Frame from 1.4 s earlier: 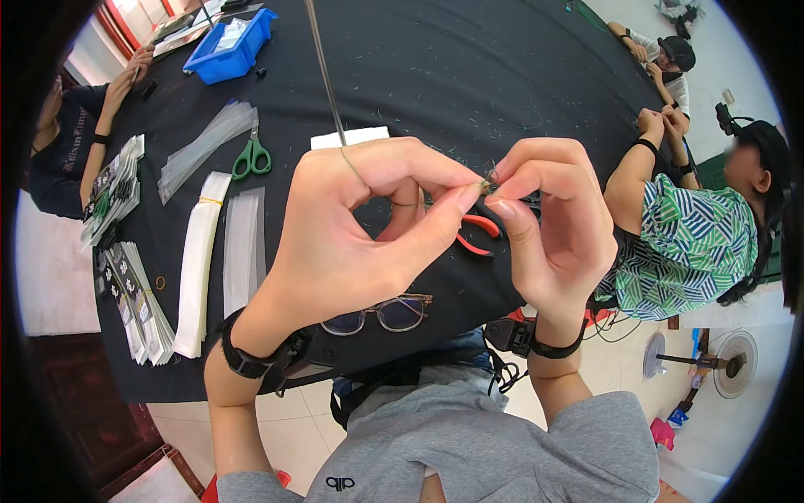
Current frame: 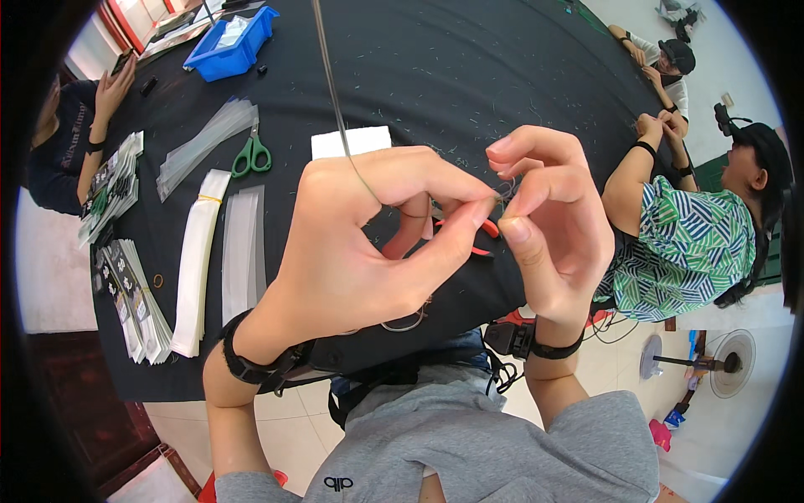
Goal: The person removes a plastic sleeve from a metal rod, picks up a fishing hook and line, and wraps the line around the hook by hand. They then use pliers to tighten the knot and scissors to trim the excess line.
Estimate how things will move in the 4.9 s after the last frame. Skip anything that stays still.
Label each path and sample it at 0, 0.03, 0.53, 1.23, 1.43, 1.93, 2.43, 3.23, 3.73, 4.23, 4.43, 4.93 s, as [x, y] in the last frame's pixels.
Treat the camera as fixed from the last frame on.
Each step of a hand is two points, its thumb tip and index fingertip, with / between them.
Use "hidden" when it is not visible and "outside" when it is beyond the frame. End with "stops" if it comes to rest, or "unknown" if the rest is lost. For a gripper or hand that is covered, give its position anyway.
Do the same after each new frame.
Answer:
bunch of fishing hooks with line: [500, 199] [499, 197] [500, 210] [497, 213] [498, 212] [498, 207] [500, 203] [503, 204] [501, 197] [426, 182] [383, 243] [362, 263]
red-handled pliers: [477, 234] [477, 234] [477, 234] [477, 234] [477, 234] [477, 234] [477, 234] [477, 234] [477, 234] [477, 234] [477, 234] [429, 231]
left hand: [454, 212]/[474, 200] [453, 212]/[472, 200] [474, 225]/[479, 213] [475, 224]/[484, 217] [476, 221]/[482, 218] [474, 211]/[482, 216] unknown
right hand: [492, 220]/[512, 199] [493, 222]/[515, 199] [497, 232]/[503, 182] [497, 211]/[510, 194] [498, 212]/[508, 192] [495, 214]/[519, 192] [494, 211]/[516, 189] [505, 212]/[517, 201] [506, 203]/[515, 195] [477, 216]/[490, 200] [465, 252]/[483, 235] [456, 268]/[462, 260]

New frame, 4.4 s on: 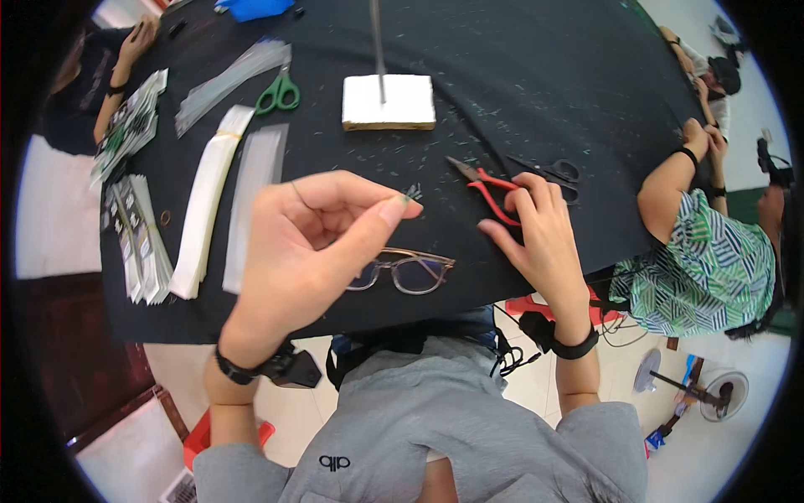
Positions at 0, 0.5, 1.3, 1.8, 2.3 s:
bunch of fishing hooks with line: [410, 195] [382, 216] [393, 211] [375, 201] [389, 210]
red-handled pliers: [485, 187] [486, 193] [451, 219] [518, 178] [499, 195]
left hand: [393, 209]/[404, 207] [373, 226]/[381, 220] [384, 226]/[390, 222] [369, 213]/[376, 207] [378, 222]/[387, 217]
right hand: [492, 222]/[515, 207] [482, 237]/[489, 230] [457, 259]/[471, 251] [499, 216]/[506, 213] [554, 190]/[555, 167]

